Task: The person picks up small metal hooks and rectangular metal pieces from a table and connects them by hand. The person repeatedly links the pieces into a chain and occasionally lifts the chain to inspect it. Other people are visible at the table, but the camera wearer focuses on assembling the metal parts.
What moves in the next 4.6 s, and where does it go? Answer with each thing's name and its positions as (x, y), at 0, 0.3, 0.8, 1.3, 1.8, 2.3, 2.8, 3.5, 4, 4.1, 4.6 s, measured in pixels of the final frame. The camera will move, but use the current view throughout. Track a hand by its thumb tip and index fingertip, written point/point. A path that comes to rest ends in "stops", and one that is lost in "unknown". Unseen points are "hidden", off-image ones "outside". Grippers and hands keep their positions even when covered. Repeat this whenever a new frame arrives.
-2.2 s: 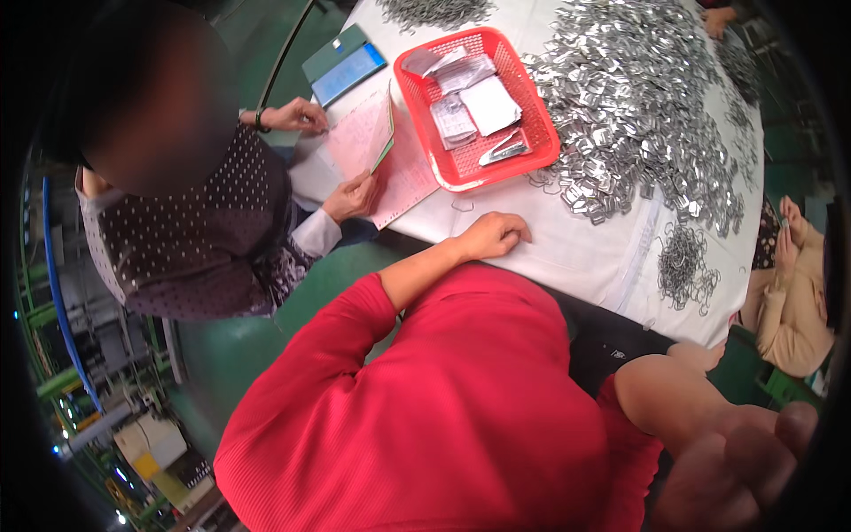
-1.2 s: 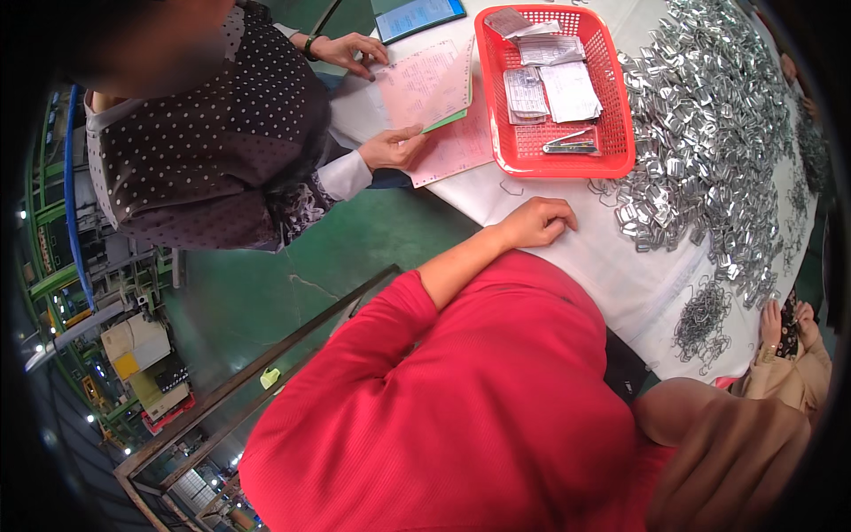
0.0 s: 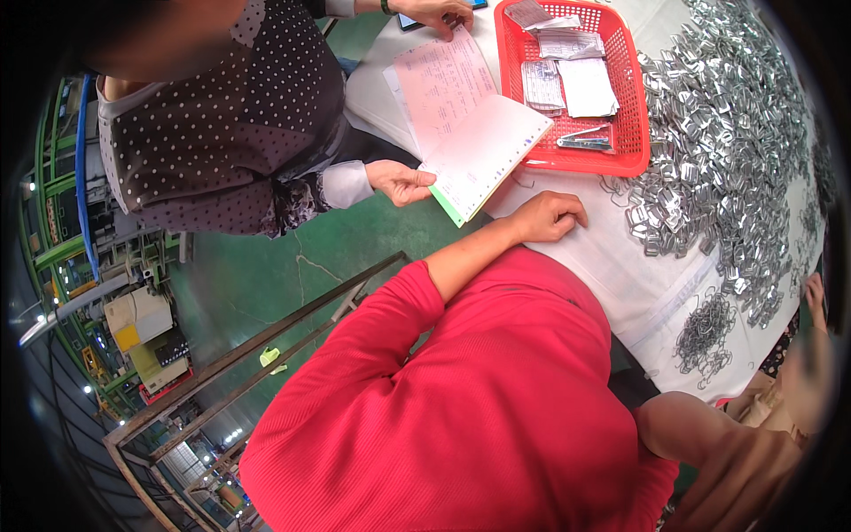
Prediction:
red plastic basket: (572, 85) (572, 85) (570, 86) (566, 86) (568, 83) (573, 83) (569, 76) (552, 79) (551, 75) (550, 74) (545, 63)
left hand: (568, 220)/(583, 224) (570, 220)/(584, 224) (575, 218)/(588, 224) (598, 186)/(605, 178) (581, 153)/(598, 168) (579, 151)/(600, 163) (567, 156)/(587, 163) (538, 158)/(565, 178) (544, 158)/(566, 156) (544, 158)/(565, 154) (530, 154)/(553, 153)

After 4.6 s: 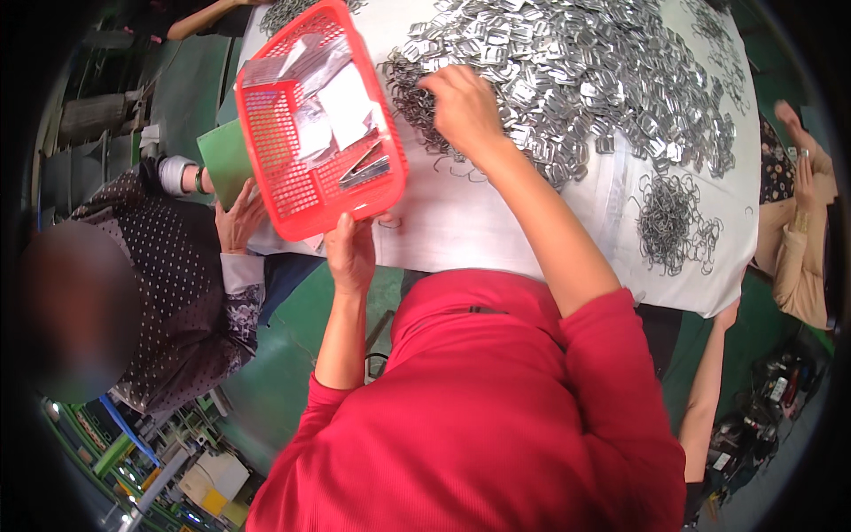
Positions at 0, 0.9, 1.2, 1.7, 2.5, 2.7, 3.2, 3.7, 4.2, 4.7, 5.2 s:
red plastic basket: (320, 120) (320, 103) (323, 97) (339, 107) (347, 103) stops
heap of wire hooks: (419, 104) (457, 144) (445, 159) (445, 159) (429, 162) (423, 183) (440, 174) stops
chain of metal hooks and buckles: hidden hidden hidden hidden hidden hidden hidden hidden (454, 200) (504, 202) (546, 210)
left hand: (341, 218)/(365, 196) (339, 182)/(369, 170) (341, 179)/(369, 164) (390, 150)/(415, 134) (445, 227)/(457, 220) (444, 227)/(454, 218) (440, 228)/(452, 222) (434, 246)/(445, 252) unknown
right hand: (439, 96)/(420, 85) (414, 168)/(413, 146) (401, 103)/(395, 88) (437, 107)/(424, 92) (468, 164)/(456, 158) (472, 195)/(456, 189) (505, 160)/(491, 150) (475, 175)/(473, 169) (452, 205)/(456, 199) (506, 207)/(505, 207) (545, 212)/(544, 212)

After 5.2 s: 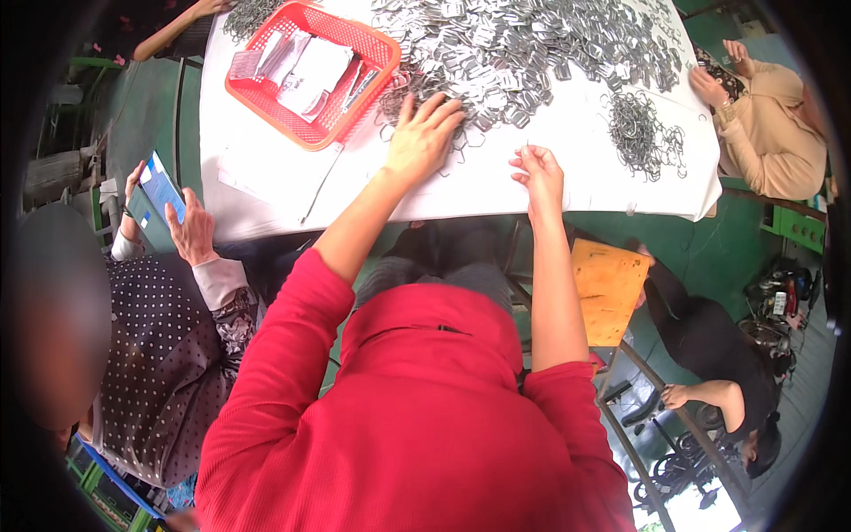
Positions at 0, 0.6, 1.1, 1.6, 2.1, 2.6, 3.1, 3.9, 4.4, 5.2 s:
chain of metal hooks and buckles: (524, 146) (496, 127) (495, 129) (463, 143) (458, 129) (464, 128) (492, 126) (465, 119) (490, 118) (462, 156)
rectangular metal buckle: hidden hidden (442, 122) (426, 111) (430, 115) (451, 121) (452, 112) (458, 107) (437, 93) (452, 144)
left hand: (449, 132)/(460, 114) (463, 131)/(462, 104) (434, 126)/(435, 114) (419, 123)/(419, 110) (421, 119)/(417, 114) (441, 129)/(435, 122) (447, 122)/(441, 111) (447, 103)/(447, 103) (424, 98)/(421, 88) (440, 154)/(447, 132)
right hand: (525, 148)/(522, 149) (503, 125)/(504, 128) (497, 131)/(497, 131) (466, 144)/(468, 143) (462, 131)/(466, 130) (468, 129)/(470, 127) (499, 132)/(499, 129) (471, 130)/(477, 127) (489, 118)/(492, 110) (473, 150)/(485, 142)

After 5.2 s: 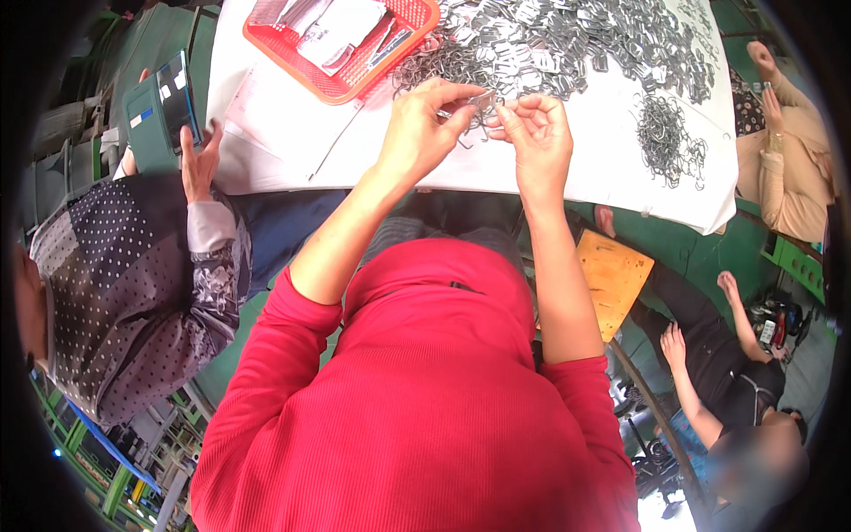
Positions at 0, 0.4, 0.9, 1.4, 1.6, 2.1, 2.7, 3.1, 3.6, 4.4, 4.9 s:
chain of metal hooks and buckles: (492, 114) (539, 107) (550, 101) (511, 103) (510, 95) (509, 84) (515, 85) (519, 89) (536, 92) (555, 87) (526, 58)
rectangular metal buckle: hidden hidden hidden (501, 69) (515, 76) (478, 53) (473, 58) (499, 69) (530, 84) hidden hidden
rectangular metal buckle: hidden hidden hidden hidden hidden hidden hidden hidden hidden (514, 40) (539, 42)
left hand: (468, 109)/(480, 87) (513, 102)/(527, 82) (506, 70)/(499, 57) (492, 71)/(492, 70) (506, 79)/(503, 76) (465, 64)/(460, 54) (463, 72)/(457, 62) (487, 83)/(482, 75) (522, 95)/(517, 82) (505, 41)/(501, 38) (523, 43)/(515, 38)
right hand: (505, 109)/(518, 104) (560, 113)/(572, 119) (566, 106)/(577, 114) (521, 101)/(532, 105) (517, 97)/(527, 100) (518, 87)/(518, 82) (514, 86)/(512, 85) (526, 83)/(521, 75) (553, 80)/(548, 78) (571, 78)/(568, 72) (529, 59)/(529, 59)

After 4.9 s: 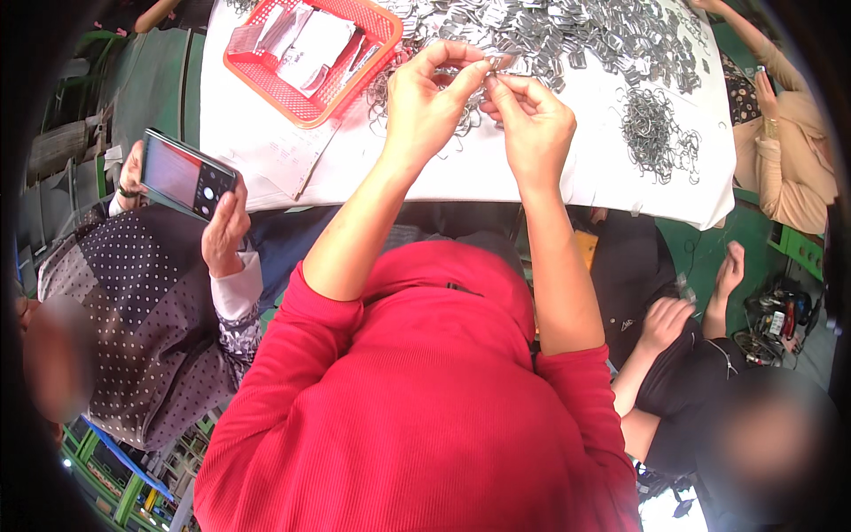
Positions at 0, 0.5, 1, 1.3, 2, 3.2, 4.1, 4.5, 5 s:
chain of metal hooks and buckles: (488, 80) (442, 148) (473, 141) (479, 129) (563, 188) (474, 234) (410, 142) (405, 146) (418, 130)
rectangular metal buckle: (500, 61) (425, 50) (416, 75) (461, 92) hidden hidden hidden hidden hidden
rectangular metal buckle: hidden hidden hidden hidden hidden (473, 226) (398, 258) (399, 265) (402, 256)
left hand: (482, 66)/(476, 60) (411, 60)/(405, 52) (402, 88)/(399, 80) (437, 104)/(434, 96) (508, 118)/(507, 105) (462, 236)/(462, 222) (392, 269)/(389, 262) (394, 276)/(391, 269) (394, 269)/(394, 259)
right hand: (490, 82)/(492, 79) (442, 156)/(448, 153) (468, 141)/(477, 138) (492, 130)/(530, 115) (600, 200)/(626, 207) (474, 234)/(487, 231) (414, 142)/(418, 136) (412, 146)/(413, 140) (421, 130)/(425, 126)

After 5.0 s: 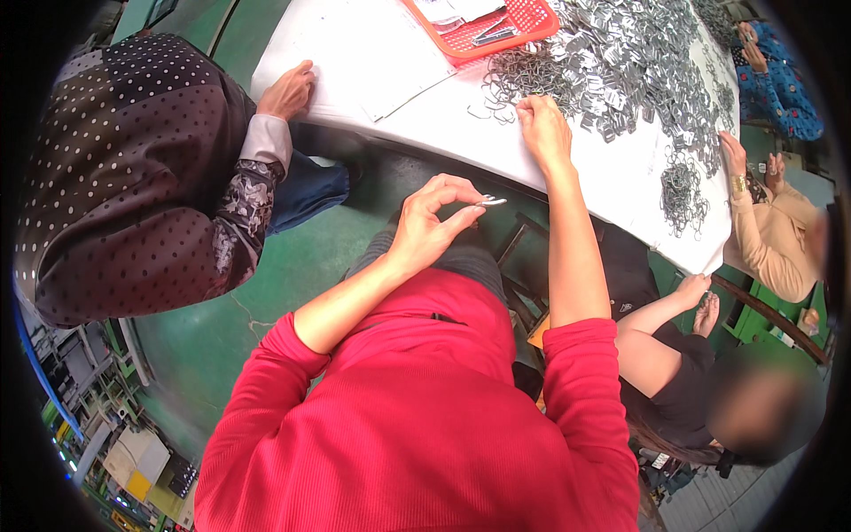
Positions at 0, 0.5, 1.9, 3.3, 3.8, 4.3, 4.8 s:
chain of metal hooks and buckles: (516, 109) (524, 117) (524, 151) (592, 227) (536, 208) (517, 186) (507, 191)
rectangular metal buckle: hidden hidden hidden hidden (535, 123) (523, 163) (504, 180)
left hand: (476, 213)/(481, 202) (483, 213)/(486, 201) (485, 203)/(490, 190) (583, 104)/(580, 98) (544, 129)/(547, 118) (515, 171)/(533, 147) (498, 193)/(509, 168)
right hand: (520, 110)/(522, 109) (525, 126)/(526, 119) (526, 146)/(532, 140) (600, 252)/(610, 263) (548, 223)/(560, 233) (522, 196)/(533, 204) (512, 195)/(521, 192)

